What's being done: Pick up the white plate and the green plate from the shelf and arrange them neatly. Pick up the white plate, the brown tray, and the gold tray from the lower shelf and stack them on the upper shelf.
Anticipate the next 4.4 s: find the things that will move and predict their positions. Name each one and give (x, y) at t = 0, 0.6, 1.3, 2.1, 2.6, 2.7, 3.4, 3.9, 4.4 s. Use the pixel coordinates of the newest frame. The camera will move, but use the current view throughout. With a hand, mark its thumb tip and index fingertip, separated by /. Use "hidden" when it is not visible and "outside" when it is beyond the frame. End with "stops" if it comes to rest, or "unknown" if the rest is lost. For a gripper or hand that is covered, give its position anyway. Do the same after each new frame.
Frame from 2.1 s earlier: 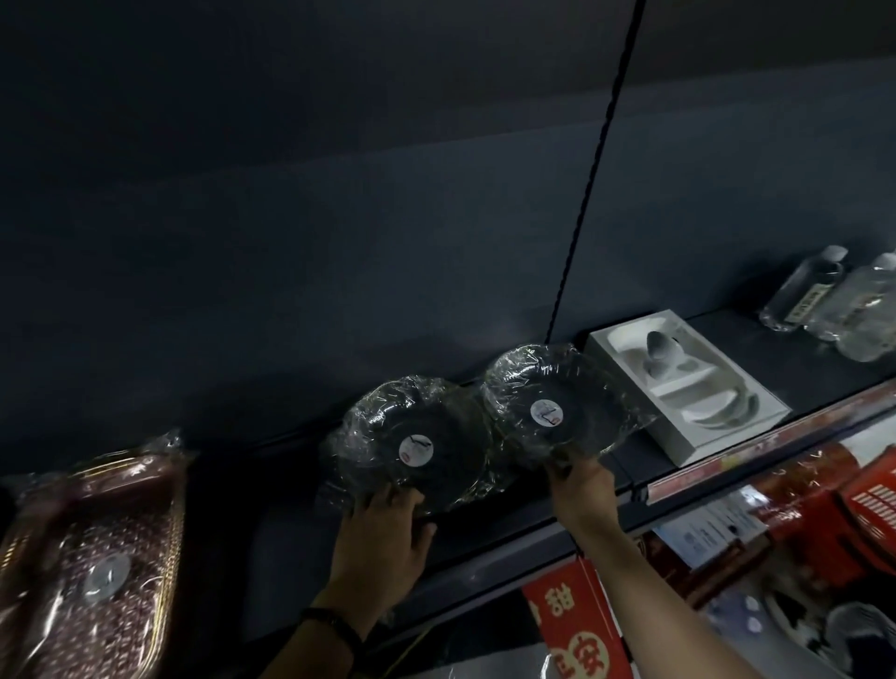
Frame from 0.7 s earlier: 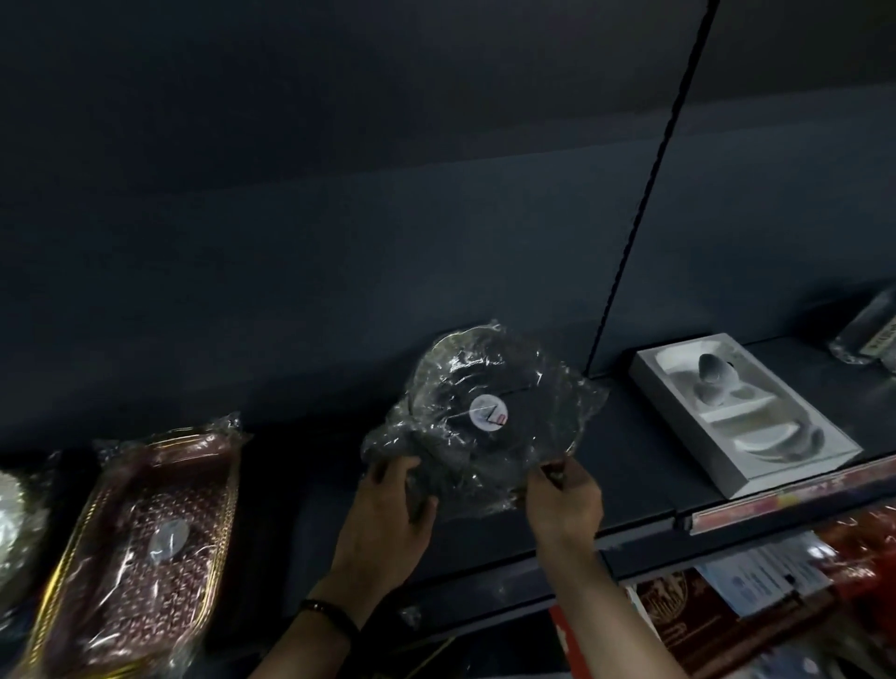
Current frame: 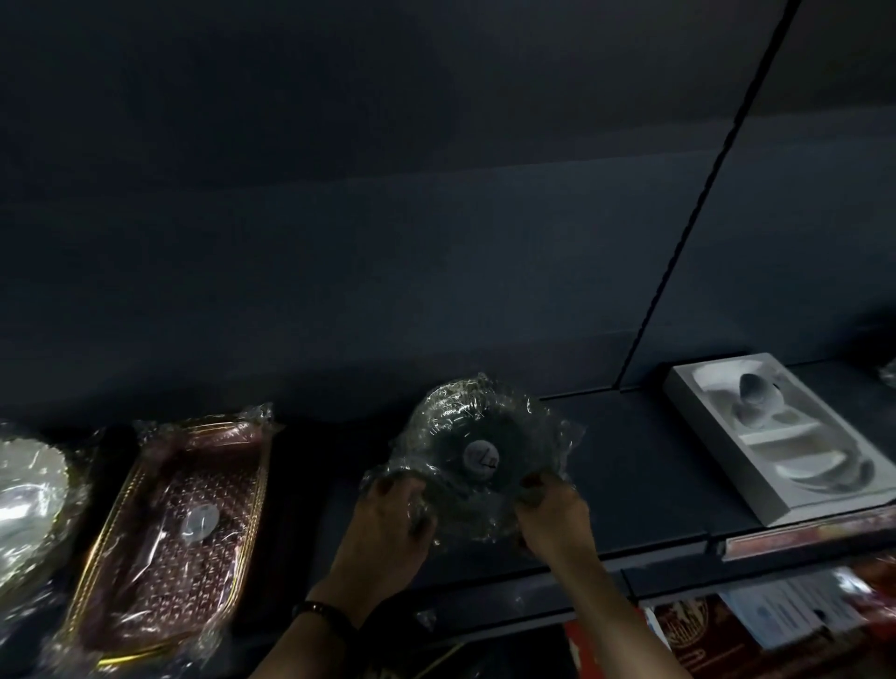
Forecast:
green plate in plastic wrap: (480, 451) (480, 456) (372, 474) (366, 465) stops
left hand: (429, 517)/(427, 490) (439, 528)/(434, 496) (311, 558)/(318, 527) outside outside outside outside outside outside/(412, 673)
right hand: (521, 498)/(519, 491) (543, 490)/(546, 491) (421, 497)/(425, 495) outside outside outside outside outside outside/(443, 673)

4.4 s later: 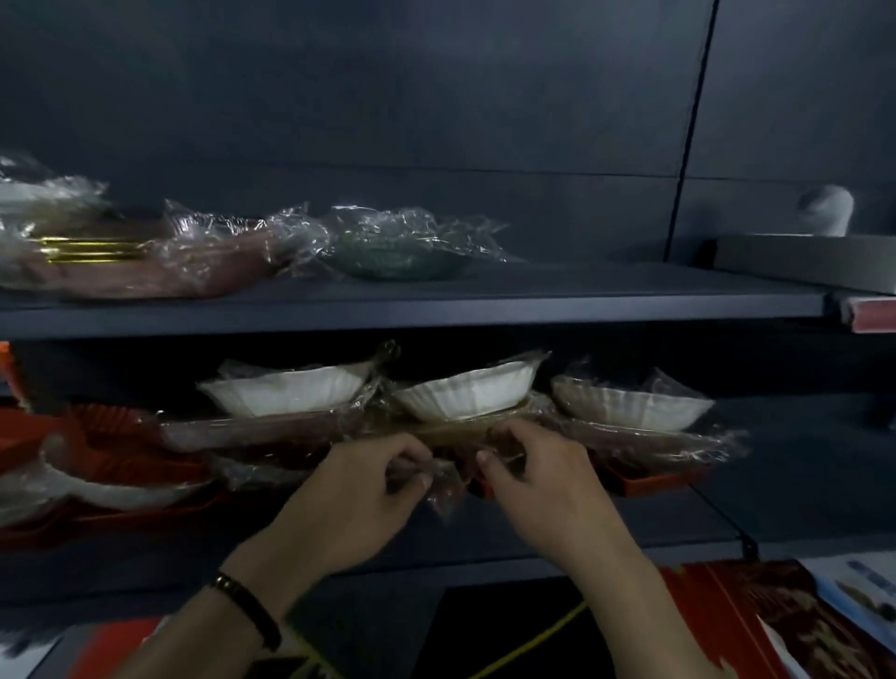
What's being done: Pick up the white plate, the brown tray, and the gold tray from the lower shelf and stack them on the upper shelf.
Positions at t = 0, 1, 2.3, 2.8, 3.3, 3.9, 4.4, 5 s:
white scalloped plate in plastic wrap: (468, 391) (477, 392) (245, 454) outside outside outside outside outside
left hand: (428, 476)/(435, 458) (431, 381)/(439, 388) (48, 573)/(14, 525) unknown
right hand: (481, 449)/(483, 447) (502, 421)/(522, 358) (287, 553)/(312, 527) outside outside outside outside/(7, 213) outside

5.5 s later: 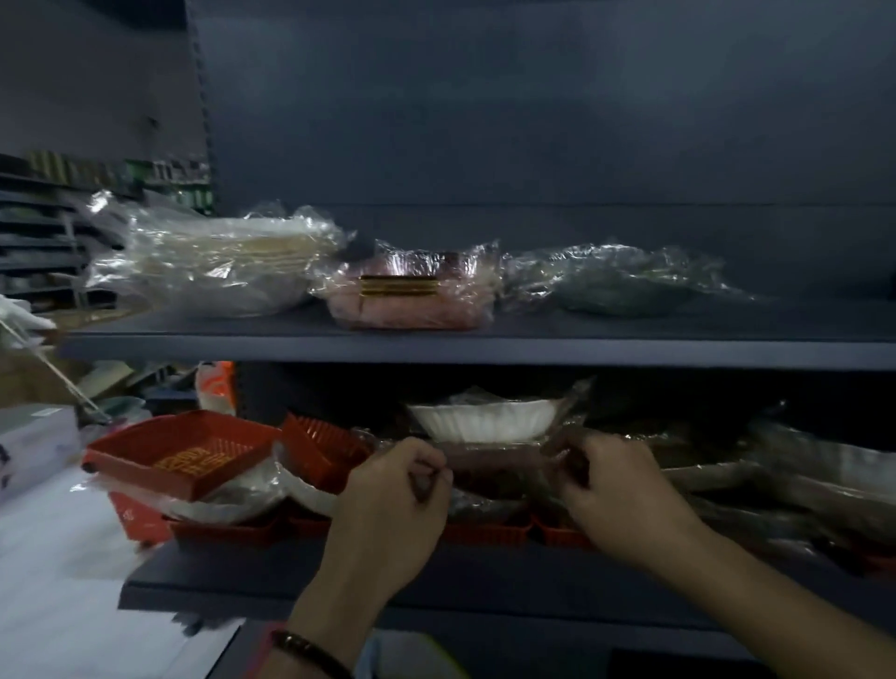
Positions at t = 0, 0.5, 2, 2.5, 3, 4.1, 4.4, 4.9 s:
white scalloped plate in plastic wrap: (486, 419) (474, 421) (417, 449) (242, 476) (4, 282) (246, 208) (238, 228) (236, 225)
left hand: (446, 475)/(448, 465) (454, 464)/(452, 446) (358, 499)/(354, 479) (123, 560)/(80, 532) outside (170, 190)/(178, 202) (168, 228)/(168, 224) (163, 219)/(176, 223)
right hand: (551, 464)/(545, 466) (495, 441)/(501, 386) (481, 501)/(504, 489) (321, 524)/(340, 494) (63, 292)/(94, 262) (260, 192)/(291, 193) (281, 210)/(289, 225) (298, 231)/(296, 240)

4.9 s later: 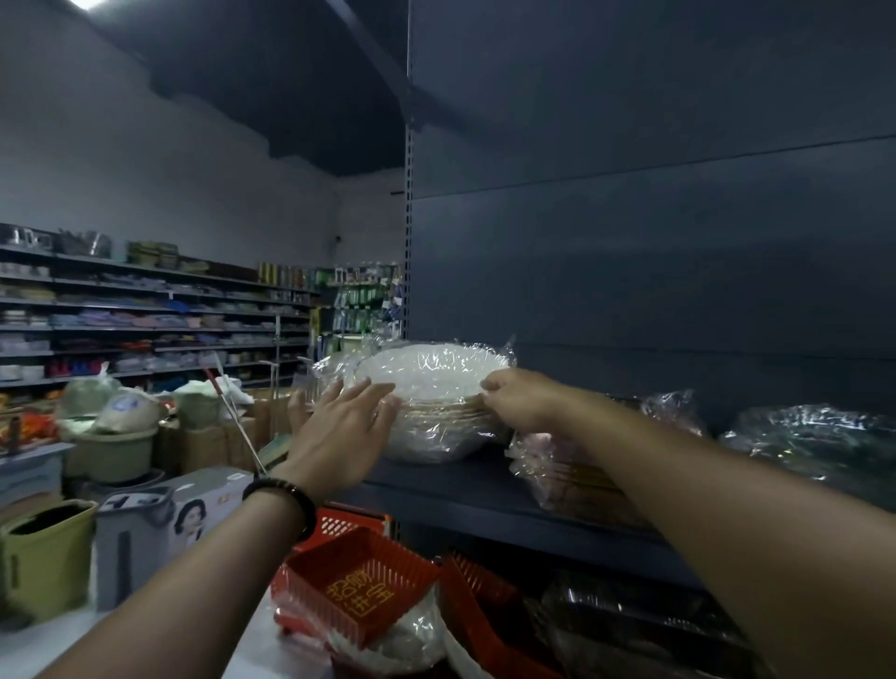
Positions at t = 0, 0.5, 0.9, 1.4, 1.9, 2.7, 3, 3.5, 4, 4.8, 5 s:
pinkish-brown tray in plastic wrap: (651, 623) (651, 623) (651, 623) (651, 623) (640, 647) outside outside outside outside (630, 395) (638, 367)
left hand: (395, 391)/(393, 381) (517, 547)/(513, 531) outside outside outside outside outside outside outside (826, 414)/(691, 396) (661, 336)/(639, 370)
right hand: (495, 394)/(488, 396) (602, 470)/(597, 437) outside outside outside outside outside outside outside outside outside

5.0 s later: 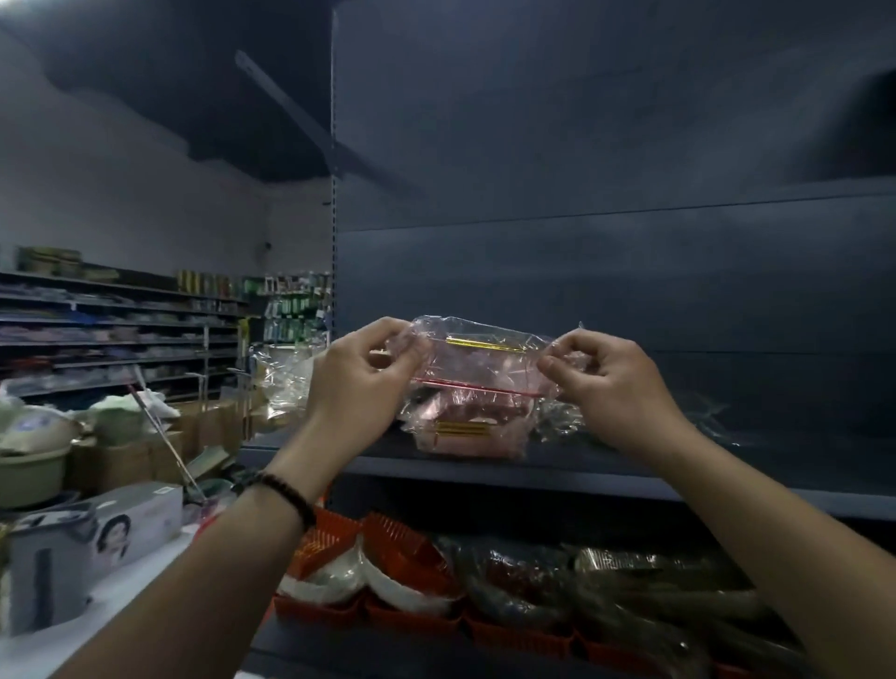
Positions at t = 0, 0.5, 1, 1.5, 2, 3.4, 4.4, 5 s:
pinkish-brown tray in plastic wrap: (473, 358) (474, 397) (470, 408) (472, 411) (475, 422) stops
gold tray in plastic wrap: (658, 581) (658, 581) (658, 581) (658, 581) (658, 581) (679, 581) (661, 604) (582, 605)
left hand: (428, 339)/(421, 354) (428, 385)/(431, 388) (419, 405)/(423, 413) (419, 421)/(417, 399) (563, 585)/(571, 572) (690, 632)/(688, 584) (624, 625)/(623, 615) (542, 638)/(539, 615)
right hand: (538, 358)/(547, 368) (514, 385)/(515, 389) (504, 411)/(509, 421) (523, 424)/(507, 399) (715, 591)/(708, 590) (707, 623)/(699, 594) (739, 653)/(744, 655) (668, 639)/(671, 639)

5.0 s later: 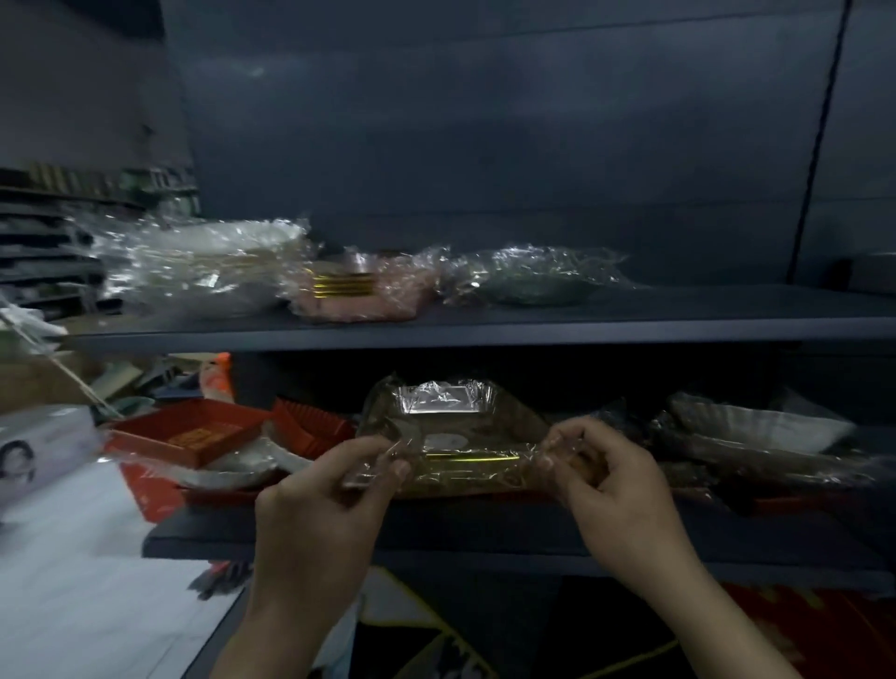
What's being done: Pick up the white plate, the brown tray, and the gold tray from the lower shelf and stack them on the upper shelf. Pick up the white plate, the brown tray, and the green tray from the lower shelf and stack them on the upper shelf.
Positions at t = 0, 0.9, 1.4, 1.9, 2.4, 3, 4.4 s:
gold tray in plastic wrap: (455, 438) (65, 253) (306, 178) (357, 240) (351, 256) (353, 253) hidden
left hand: (409, 473)/(402, 451) outside (209, 153)/(202, 149) (300, 237)/(296, 235) (300, 258)/(301, 262) (309, 294)/(283, 266) (673, 466)/(672, 460)
right hand: (542, 460)/(543, 458) (252, 247)/(265, 232) (381, 154)/(393, 145) (404, 222)/(407, 219) (406, 254)/(398, 263) (433, 285)/(425, 257) (756, 445)/(785, 397)

